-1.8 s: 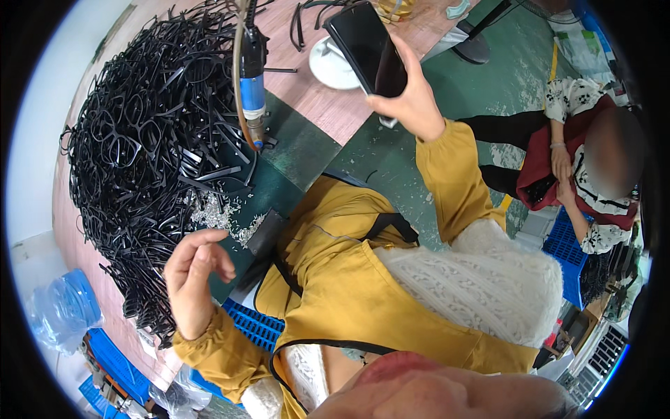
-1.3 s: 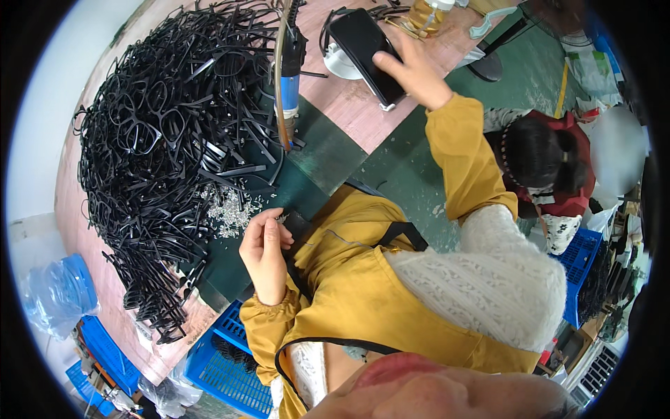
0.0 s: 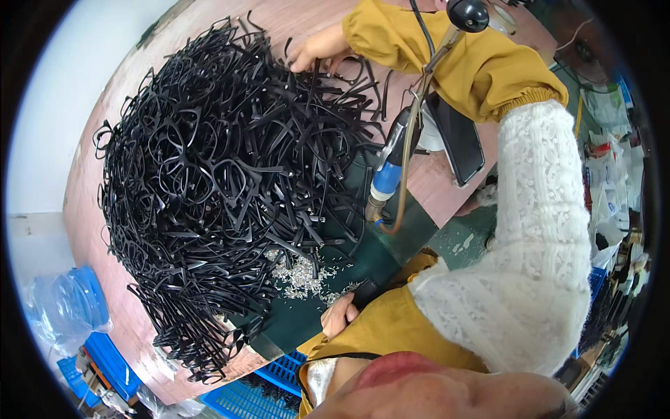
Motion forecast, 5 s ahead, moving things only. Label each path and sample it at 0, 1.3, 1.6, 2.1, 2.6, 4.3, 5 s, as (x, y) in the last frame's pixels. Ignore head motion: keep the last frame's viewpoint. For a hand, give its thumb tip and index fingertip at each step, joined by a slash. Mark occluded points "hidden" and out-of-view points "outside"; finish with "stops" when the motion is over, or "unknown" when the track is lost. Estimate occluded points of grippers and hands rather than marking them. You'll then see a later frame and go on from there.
black eyeglass frame front: hidden hidden (476, 182) (332, 323) (324, 327) (326, 329) (328, 331)
dark eyeglasses: (467, 56) (467, 56) (467, 56) (459, 50) (425, 35) (443, 29) (452, 38)
left hand: (347, 300)/(348, 295) (344, 290)/(346, 283) (353, 313)/(363, 286) (349, 317)/(335, 291) (328, 319)/(324, 306) (332, 321)/(328, 305) (338, 321)/(334, 306)
right hand: (291, 67)/(300, 72) (520, 14)/(507, 8) (498, 181)/(484, 187) (468, 67)/(456, 62) (421, 37)/(421, 32) (447, 53)/(448, 47) (470, 103)/(473, 99)

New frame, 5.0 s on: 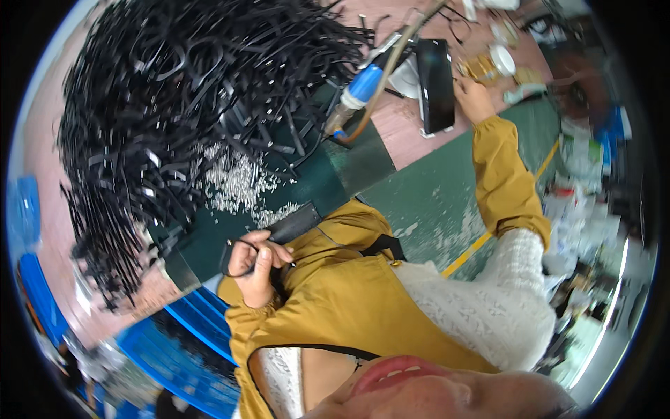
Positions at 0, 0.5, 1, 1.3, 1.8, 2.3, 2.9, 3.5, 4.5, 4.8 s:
black eyeglass frame front: (254, 259) (254, 255) (159, 249) (146, 254) (206, 236) (259, 251) (282, 250) (293, 266) (299, 269) (237, 262)
black eyeglass temple arm: hidden hidden hidden hidden (415, 156) (333, 197) (306, 192) hidden (325, 191) (311, 231)
left hand: (267, 248)/(267, 231) (257, 239)/(268, 240) (162, 246)/(158, 228) (155, 251)/(160, 235) (191, 221)/(223, 215) (256, 236)/(254, 221) (300, 246)/(276, 232) (309, 258)/(285, 249) (313, 254)/(289, 253) (245, 252)/(229, 236)
right hand: (453, 79)/(457, 80) (376, 94)/(375, 80) (367, 92)/(370, 81) (387, 106)/(386, 92) (402, 146)/(399, 164) (331, 189)/(317, 187) (298, 191)/(292, 191) (298, 196)/(290, 197) (288, 207)/(283, 204) (287, 223)/(255, 207)

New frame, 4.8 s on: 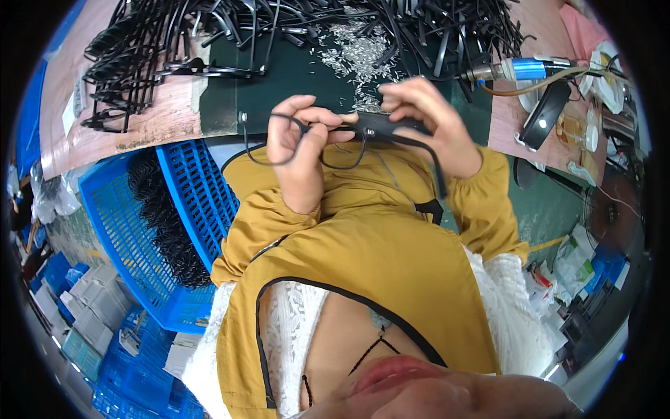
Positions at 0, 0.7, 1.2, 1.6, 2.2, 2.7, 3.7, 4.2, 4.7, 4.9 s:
blue and black electric screwdriver: (529, 69) (529, 69) (529, 69) (529, 69) (529, 69) (522, 79) (488, 116) (481, 115) (491, 112) (513, 90)
black eyeglass frame front: (304, 130) (310, 122) (371, 180) (374, 179) (372, 178) (352, 150) (379, 189) (374, 189) (370, 192) (348, 171)
black eyeglass temple arm: (417, 144) (389, 172) (389, 185) (385, 183) (382, 186) (365, 174) (365, 201) (361, 201) (367, 198) (355, 173)
black eyeglass temple arm: hidden (473, 96) (440, 100) (407, 92) (403, 79) (333, 92) (336, 97) (335, 99) (335, 85) (327, 69)
left hand: (322, 123)/(313, 97) (285, 88)/(337, 91) (381, 151)/(402, 152) (385, 155)/(405, 153) (384, 153)/(407, 151) (359, 114)/(373, 97) (389, 153)/(396, 152) (387, 150)/(399, 152) (381, 151)/(393, 148) (356, 131)/(370, 121)
right hand: (392, 121)/(378, 82) (499, 107)/(480, 91) (403, 114)/(403, 103) (392, 112)/(394, 105) (392, 111)/(392, 102) (547, 55)/(535, 36) (496, 109)/(487, 87) (469, 101)/(473, 89) (514, 90)/(501, 82) (509, 99)/(506, 94)

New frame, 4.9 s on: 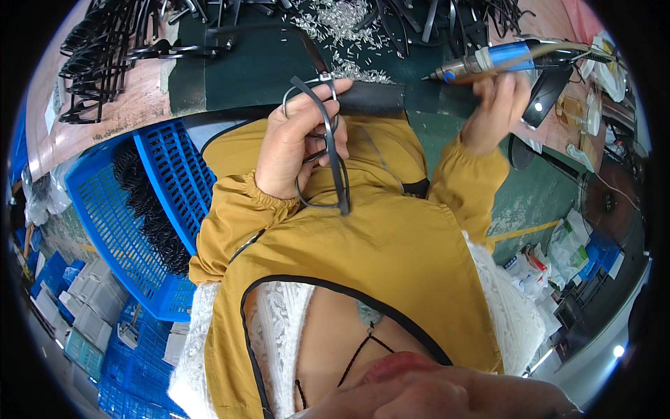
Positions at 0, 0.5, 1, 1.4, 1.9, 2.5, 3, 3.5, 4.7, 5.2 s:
blue and black electric screwdriver: (509, 58) (516, 56) (516, 56) (516, 56) (516, 56) (516, 56) (488, 40) (466, 45) (467, 69) (448, 64)
black eyeglass frame front: (325, 145) (312, 114) (322, 124) (341, 145) (339, 142) (364, 151) (355, 157) (357, 157) (351, 164) (346, 162)
black eyeglass temple arm: (332, 147) (354, 120) (326, 218) (385, 242) (391, 236) (413, 229) (404, 235) (401, 236) (258, 187) (256, 183)
black eyeglass temple arm: (298, 36) (436, 102) (429, 94) (439, 91) (439, 103) (423, 126) (424, 126) (416, 125) (304, 67) (302, 69)
left hand: (331, 100)/(349, 89) (331, 103)/(302, 77) (347, 135)/(310, 108) (374, 157)/(336, 129) (375, 151)/(349, 120) (361, 140)/(382, 116) (360, 145)/(376, 124) (361, 146)/(378, 125) (358, 124)/(370, 121) (359, 128)/(372, 120)
right hand: (505, 68)/(501, 63) (400, 97)/(397, 91) (414, 88)/(401, 86) (398, 87)/(389, 86) (399, 96)/(391, 93) (452, 109)/(449, 90) (530, 27)/outside (494, 20)/(455, 3) (506, 68)/(459, 42) (479, 69)/(441, 56)

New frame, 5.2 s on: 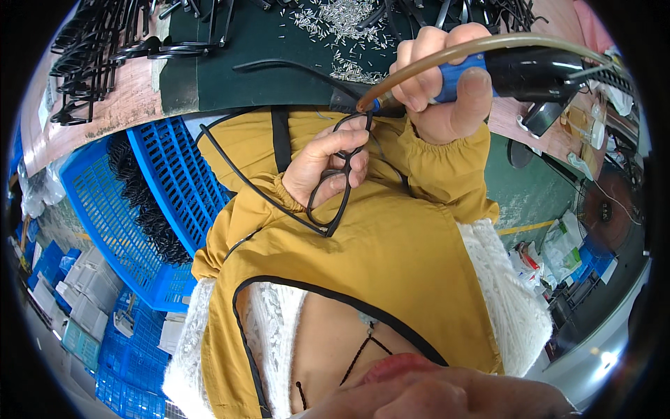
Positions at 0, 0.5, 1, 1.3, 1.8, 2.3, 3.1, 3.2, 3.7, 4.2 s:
blue and black electric screwdriver: (461, 78) (531, 66) (531, 66) (531, 66) (531, 66) (531, 60) (453, 75) (463, 85) (535, 64) (545, 58)
black eyeglass frame front: (344, 166) (343, 165) (341, 164) (344, 163) (342, 165) (354, 167) (348, 168) (348, 167) (118, 193) hidden
black eyeglass temple arm: (251, 185) (306, 172) (324, 202) (285, 199) (309, 177) (260, 185) (259, 186) (261, 187) (77, 137) hidden
black eyeglass temple arm: (301, 67) (361, 54) (380, 45) (380, 50) (378, 49) (318, 60) (312, 64) (312, 62) (165, 150) hidden
left hand: (359, 132)/(373, 122) (356, 123)/(372, 120) (363, 124)/(376, 123) (362, 123)/(375, 125) (363, 124)/(376, 121) (366, 116)/(385, 123) (361, 119)/(387, 122) (362, 118)/(388, 122) (99, 153)/(89, 152) (166, 25)/(170, 29)
right hand: (493, 85)/(453, 66) (434, 96)/(454, 77) (363, 75)/(362, 69) (364, 78)/(364, 74) (365, 81)/(363, 75) (550, 67)/(534, 33) (463, 76)/(452, 69) (462, 71)/(454, 62) (546, 49)/(532, 42) (475, 9)/outside

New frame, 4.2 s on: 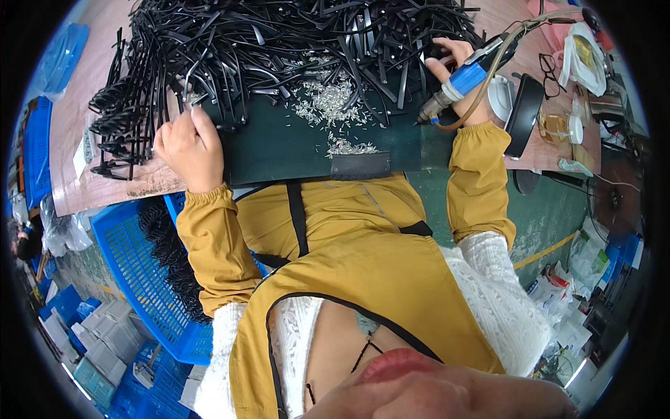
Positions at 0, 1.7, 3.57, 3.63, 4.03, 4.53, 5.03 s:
black eyeglass frame front: hidden (360, 185) (290, 183) (290, 180) (297, 178) (305, 172) (337, 209)
black eyeglass temple arm: hidden (422, 136) (359, 203) (361, 203) (365, 206) (357, 210) (350, 213)
black eyeglass temple arm: hidden hidden (277, 84) (289, 76) (408, 146) (382, 138) (398, 137)
left hand: (202, 112)/(204, 115) (338, 150)/(356, 172) (267, 157)/(303, 150) (268, 157)/(305, 151) (264, 154)/(314, 150) (270, 144)/(320, 142) (328, 172)/(365, 192)
right hand: (434, 64)/(439, 44) (410, 136)/(405, 131) (290, 81)/(290, 74) (300, 79)/(302, 74) (397, 138)/(388, 140) (376, 136)/(372, 136) (376, 140)/(375, 140)

